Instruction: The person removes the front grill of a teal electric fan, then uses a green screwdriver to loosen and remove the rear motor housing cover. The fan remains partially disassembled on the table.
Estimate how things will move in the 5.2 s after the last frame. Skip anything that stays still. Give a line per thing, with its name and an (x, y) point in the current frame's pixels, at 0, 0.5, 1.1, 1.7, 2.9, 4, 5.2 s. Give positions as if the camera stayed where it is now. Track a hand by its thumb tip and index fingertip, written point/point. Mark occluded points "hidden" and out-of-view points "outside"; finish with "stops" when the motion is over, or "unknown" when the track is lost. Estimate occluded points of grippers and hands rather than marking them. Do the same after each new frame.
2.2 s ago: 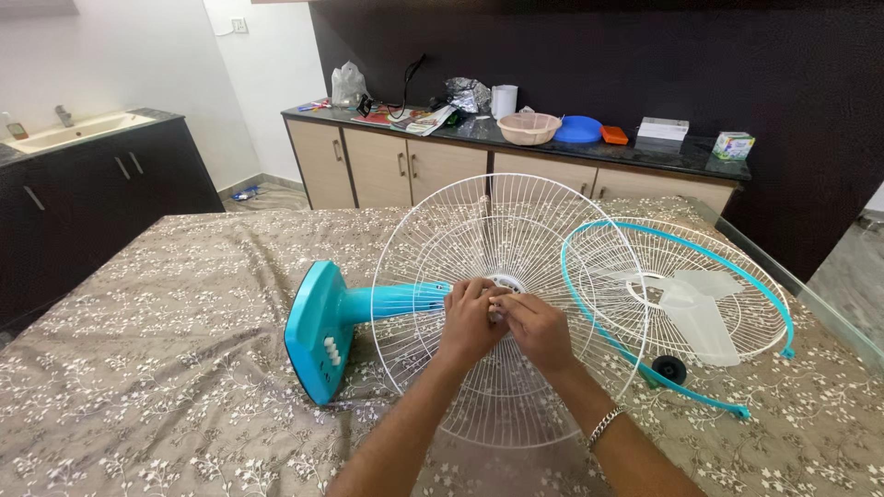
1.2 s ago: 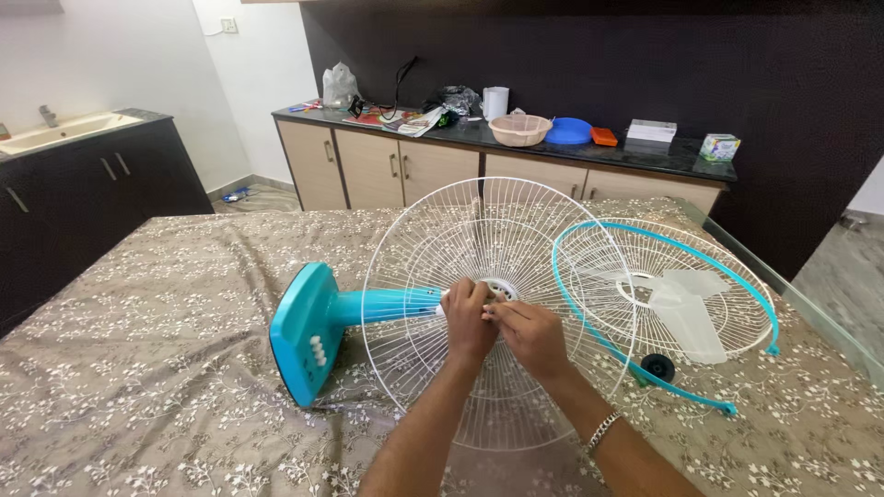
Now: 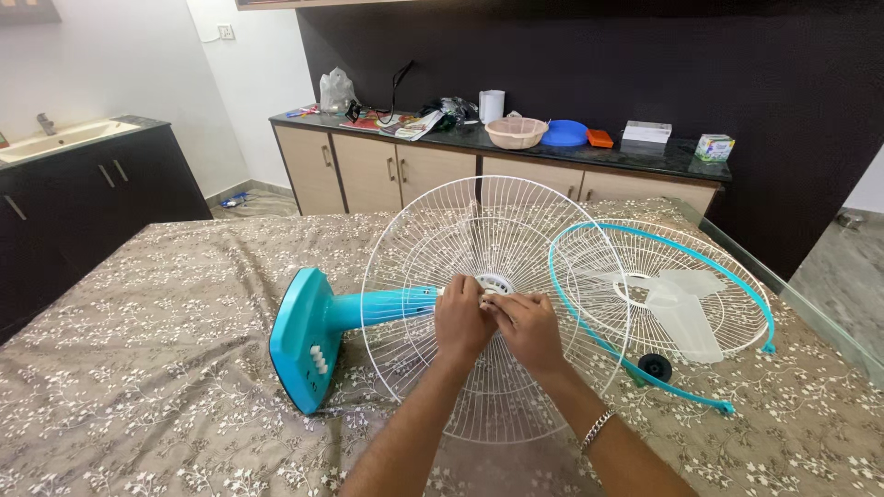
left hand: (488, 304)/(479, 292) (495, 328)/(498, 286) (498, 315)/(494, 287) (501, 320)/(498, 285) (497, 327)/(481, 291) (494, 314)/(479, 277) (495, 327)/(474, 315)

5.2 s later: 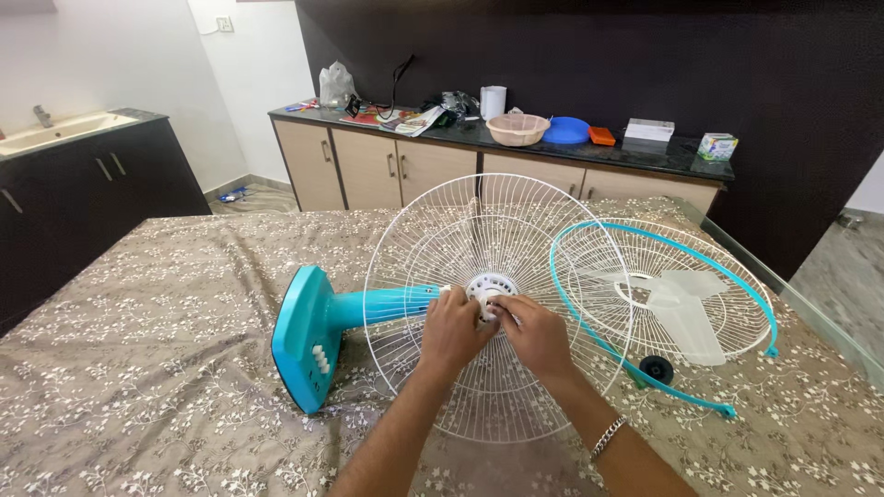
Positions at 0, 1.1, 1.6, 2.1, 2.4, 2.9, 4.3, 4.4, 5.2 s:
left hand: (497, 328)/(476, 316) (501, 325)/(494, 275) (498, 315)/(491, 272) (494, 317)/(483, 281) (495, 320)/(481, 275) (506, 325)/(493, 275) (496, 322)/(501, 266) (503, 321)/(499, 267) (494, 319)/(481, 275)

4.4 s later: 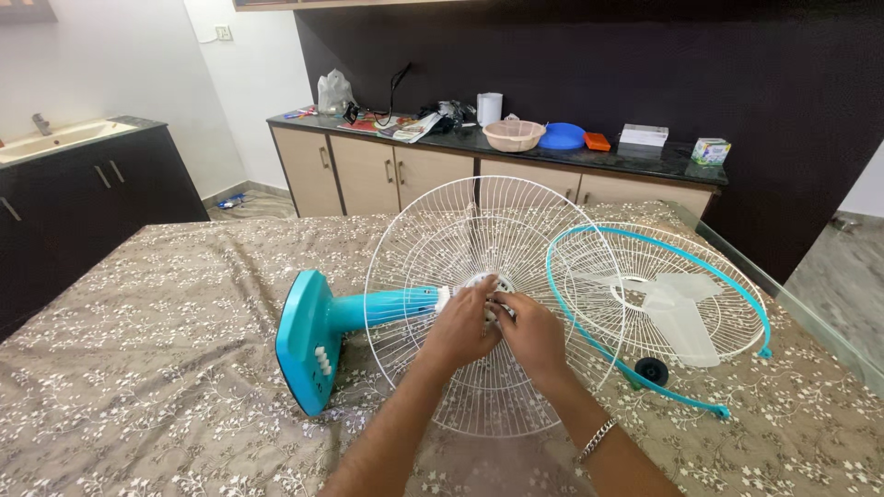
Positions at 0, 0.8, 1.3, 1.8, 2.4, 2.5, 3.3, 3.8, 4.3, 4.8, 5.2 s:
white wire fan grill: (495, 305) (498, 303) (496, 304) (494, 304) (496, 304) (495, 304) (489, 314) (489, 307) (496, 319) (496, 327) (485, 337)
white plastic locking nut: (490, 304) (490, 301) (490, 305) (489, 304) (492, 306) (493, 306) (607, 283) hidden hidden hidden hidden
left hand: (499, 324)/(495, 271) (490, 322)/(477, 279) (489, 333)/(469, 316) (499, 322)/(488, 281) (495, 327)/(485, 280) (494, 324)/(487, 288) (496, 321)/(492, 314) (491, 308)/(488, 304) (494, 313)/(486, 278) (499, 329)/(478, 268) (485, 339)/(493, 269)
right hand: (494, 308)/(495, 297) (496, 310)/(496, 300) (493, 312)/(496, 301) (495, 311)/(495, 298) (490, 309)/(497, 292) (490, 310)/(499, 290) (614, 279)/(604, 266) (618, 326)/(603, 333) (636, 317)/(614, 319) (639, 310)/(621, 309) (627, 313)/(616, 309)

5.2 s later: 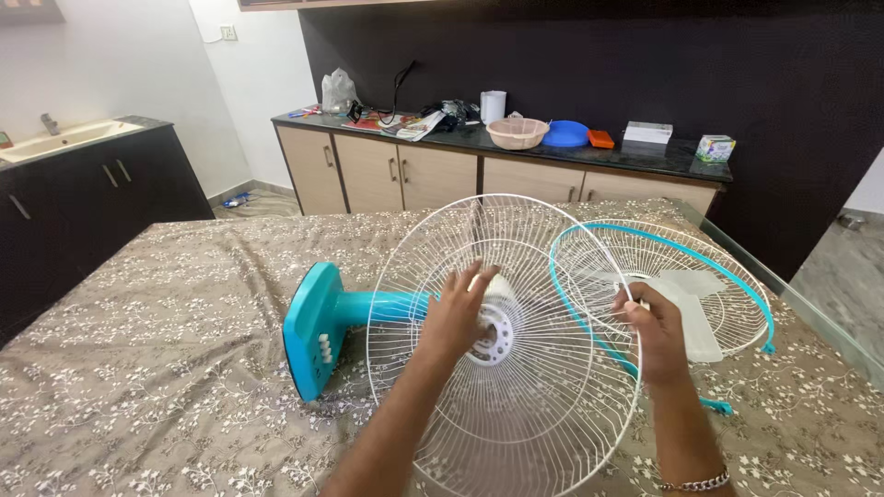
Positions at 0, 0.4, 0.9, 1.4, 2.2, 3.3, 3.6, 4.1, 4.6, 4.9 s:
white wire fan grill: (489, 335) (465, 317) (499, 296) (623, 259) (665, 282) stops
white plastic locking nut: hidden (611, 289) hidden hidden hidden hidden (643, 320) stops
green screwdriver: (632, 373) (632, 373) (632, 373) (632, 373) (632, 373) hidden hidden (614, 349) (577, 356) (591, 348)
left hand: (489, 337)/(497, 268) (460, 302)/(471, 260) (478, 292)/(467, 260) (427, 277)/(409, 263) (394, 317)/(365, 326) (396, 325)/(368, 332) (436, 338)/(422, 338) (465, 357)/(469, 316) (464, 359)/(474, 318) (462, 355)/(470, 305)
right hand: (631, 312)/(620, 309) (588, 289)/(593, 279) (630, 298)/(607, 307) (688, 315)/(664, 321) (722, 305)/(732, 328) (613, 338)/(614, 325) (593, 344)/(599, 338) (617, 366)/(618, 357) (570, 353)/(577, 380) (570, 352)/(586, 364)

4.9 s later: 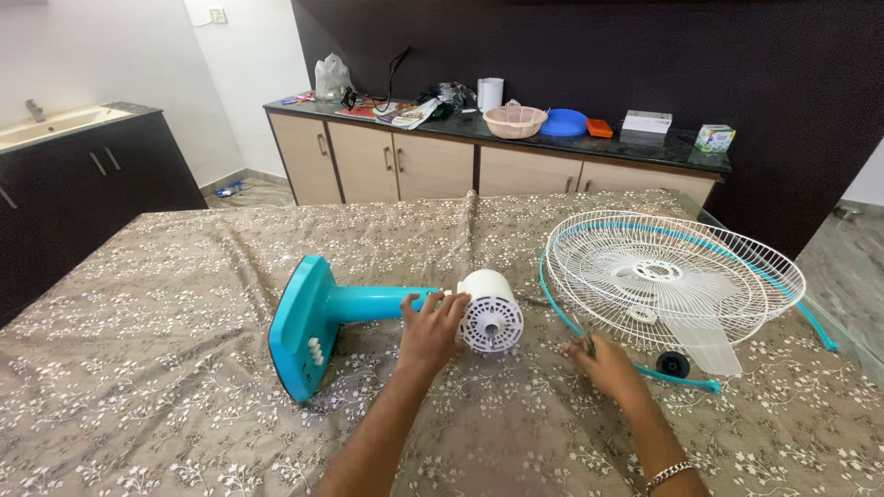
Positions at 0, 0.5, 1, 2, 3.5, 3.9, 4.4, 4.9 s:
green screwdriver: (587, 344) (535, 338) (530, 338) (529, 352) (480, 347) (507, 366) (574, 341) (574, 343)
left hand: (456, 349)/(464, 299) (468, 351)/(464, 296) (469, 353)/(456, 297) (477, 358)/(458, 307) (481, 356)/(454, 310) stops
right hand: (565, 345)/(580, 357) (508, 352)/(521, 318) (510, 352)/(523, 322) (510, 348)/(514, 334) (478, 358)/(475, 334) (490, 344)/(496, 331) (565, 346)/(573, 338) (560, 345)/(569, 325)

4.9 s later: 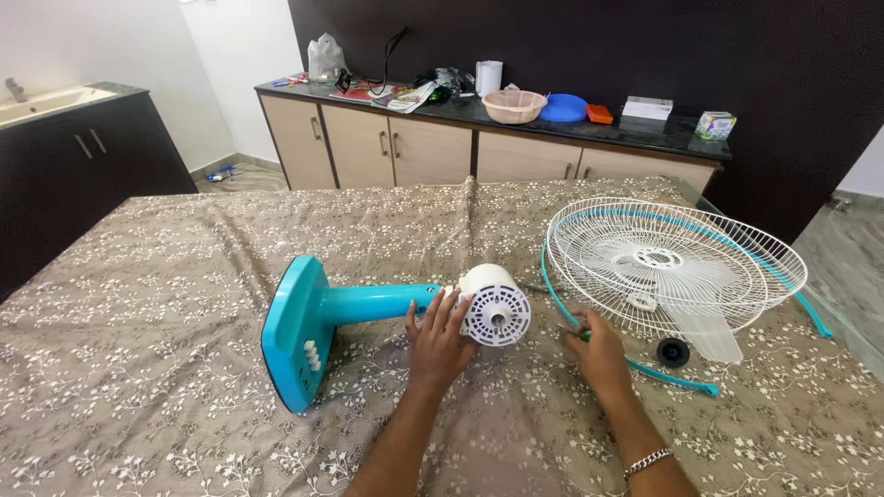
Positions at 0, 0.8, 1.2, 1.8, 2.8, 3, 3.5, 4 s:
green screwdriver: (580, 333) (557, 330) (539, 330) (570, 315) (539, 324) (535, 321) (527, 321) (518, 319)
right hand: (566, 335)/(575, 314) (552, 330)/(552, 302) (528, 333)/(536, 325) (562, 315)/(563, 310) (522, 326)/(535, 314) (521, 326)/(534, 315) (517, 322)/(519, 313) (513, 330)/(508, 320)

